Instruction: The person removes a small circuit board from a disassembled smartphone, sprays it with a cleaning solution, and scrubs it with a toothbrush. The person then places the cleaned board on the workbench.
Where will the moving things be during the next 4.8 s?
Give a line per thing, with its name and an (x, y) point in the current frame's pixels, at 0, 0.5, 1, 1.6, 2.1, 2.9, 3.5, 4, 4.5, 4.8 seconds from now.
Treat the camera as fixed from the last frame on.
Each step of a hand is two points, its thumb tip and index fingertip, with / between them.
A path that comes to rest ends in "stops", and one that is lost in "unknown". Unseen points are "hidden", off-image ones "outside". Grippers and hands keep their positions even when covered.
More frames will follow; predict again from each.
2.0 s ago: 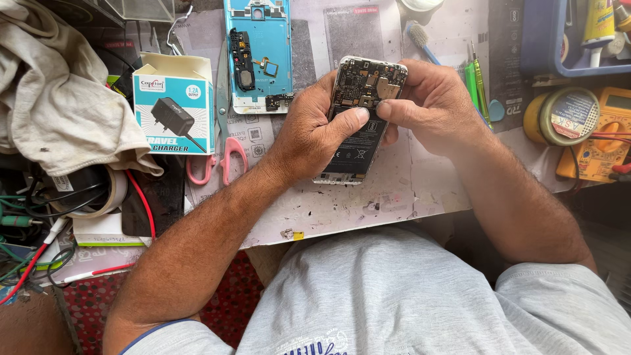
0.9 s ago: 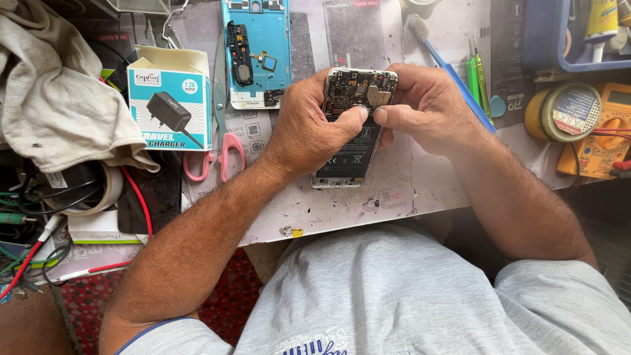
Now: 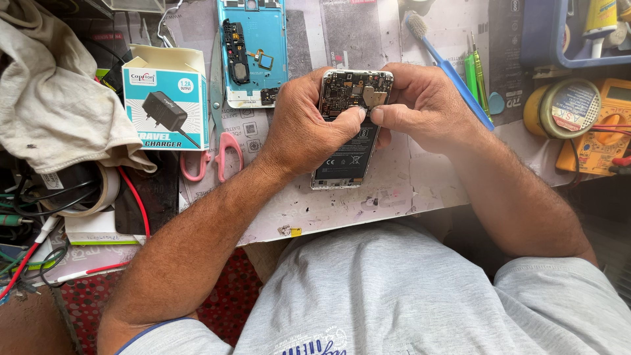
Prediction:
left hand: (357, 115)/(361, 100) (358, 115)/(357, 100) (358, 115)/(358, 102) (356, 115)/(356, 102) (356, 116)/(354, 105) (355, 115)/(352, 106) (354, 112)/(349, 103) (349, 110)/(347, 94) (361, 111)/(358, 96) (363, 112)/(360, 96)
right hand: (374, 115)/(366, 102) (375, 117)/(367, 104) (373, 118)/(365, 104) (374, 121)/(365, 105) (373, 125)/(363, 102) (372, 131)/(363, 104) (370, 126)/(366, 105) (370, 123)/(365, 99) (375, 113)/(363, 94) (379, 99)/(365, 95)

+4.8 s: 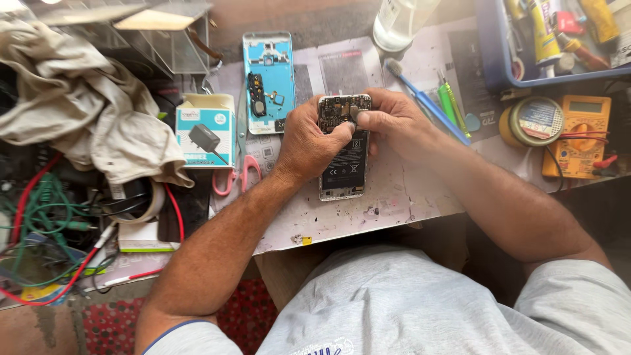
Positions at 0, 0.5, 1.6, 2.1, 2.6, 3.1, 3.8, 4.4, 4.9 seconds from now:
right hand: (361, 117)/(351, 116) (360, 125)/(353, 117) (361, 126)/(351, 112) (364, 126)/(353, 117) (373, 136)/(356, 123) (362, 126)/(355, 125) (366, 128)/(358, 126) (362, 134)/(360, 129) (364, 135)/(358, 126)

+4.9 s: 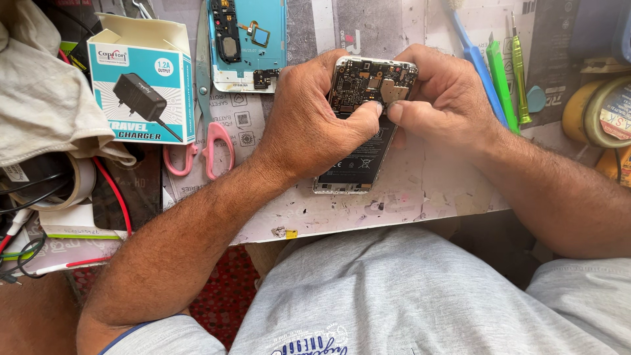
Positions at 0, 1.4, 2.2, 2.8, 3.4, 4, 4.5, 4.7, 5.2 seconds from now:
left hand: (371, 109)/(366, 93) (369, 112)/(361, 96) (370, 106)/(360, 92) (361, 108)/(356, 98) stops
right hand: (394, 109)/(388, 92) (390, 110)/(385, 96) (390, 112)/(381, 89) (387, 116)/(384, 97) (385, 117)/(385, 98) (386, 119)/(387, 99) stops

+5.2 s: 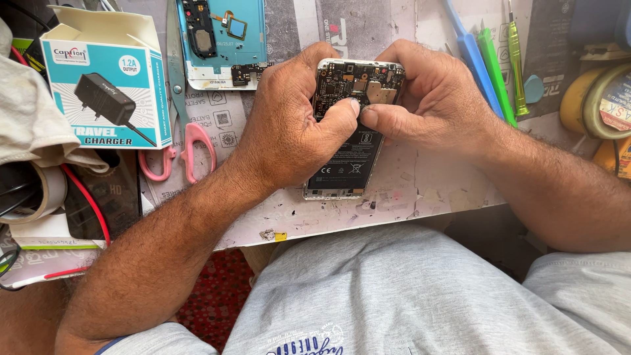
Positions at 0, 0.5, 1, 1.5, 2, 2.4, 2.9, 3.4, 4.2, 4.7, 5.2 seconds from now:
opened smartphone with exposed battery: (348, 129) (349, 129) (348, 128) (348, 129) (348, 129) (348, 129) (348, 131) (349, 133) (362, 122) (360, 106) (356, 108)
left hand: (347, 108)/(340, 91) (347, 105)/(343, 88) (349, 104)/(341, 89) (347, 106)/(341, 92) (347, 107)/(342, 88) (347, 109)/(340, 92) (347, 109)/(339, 94) (350, 110)/(344, 96) (377, 113)/(368, 75) (363, 110)/(358, 58) (362, 107)/(356, 64)
right hand: (371, 119)/(372, 93) (371, 121)/(373, 91) (370, 121)/(370, 91) (369, 122)/(370, 93) (371, 121)/(371, 91) (371, 122)/(371, 93) (372, 124)/(372, 92) (371, 125)/(373, 94) (383, 104)/(382, 65) (387, 113)/(383, 70) (399, 115)/(380, 68)

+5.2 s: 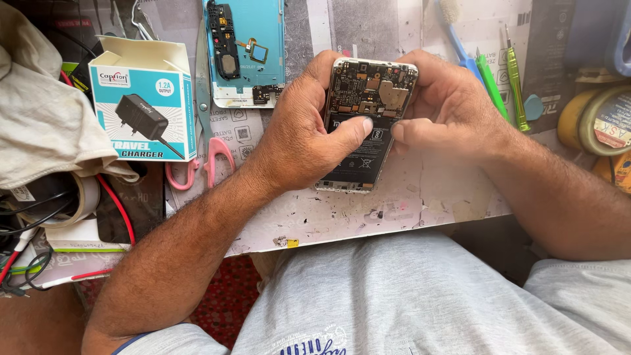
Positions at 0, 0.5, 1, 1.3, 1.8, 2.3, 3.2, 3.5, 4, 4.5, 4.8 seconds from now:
opened smartphone with exposed battery: (361, 125) (357, 133) (360, 137) (358, 145) (358, 144) (356, 146) (355, 152) (355, 154) (350, 165) (356, 147) (356, 148)
left hand: (366, 125)/(360, 85) (360, 113)/(355, 83) (357, 120)/(359, 87) (363, 121)/(357, 91) (363, 120)/(354, 93) (361, 124)/(360, 84) (367, 129)/(362, 87) (365, 135)/(358, 94) (361, 138)/(356, 97) (365, 124)/(357, 93) (366, 122)/(357, 83)
right hand: (401, 131)/(382, 89) (394, 138)/(378, 97) (388, 119)/(382, 103) (382, 128)/(379, 104) (387, 118)/(378, 103) (382, 127)/(378, 103) (389, 124)/(375, 105) (389, 126)/(376, 108) (372, 141)/(358, 112) (379, 120)/(369, 89) (378, 123)/(370, 90)

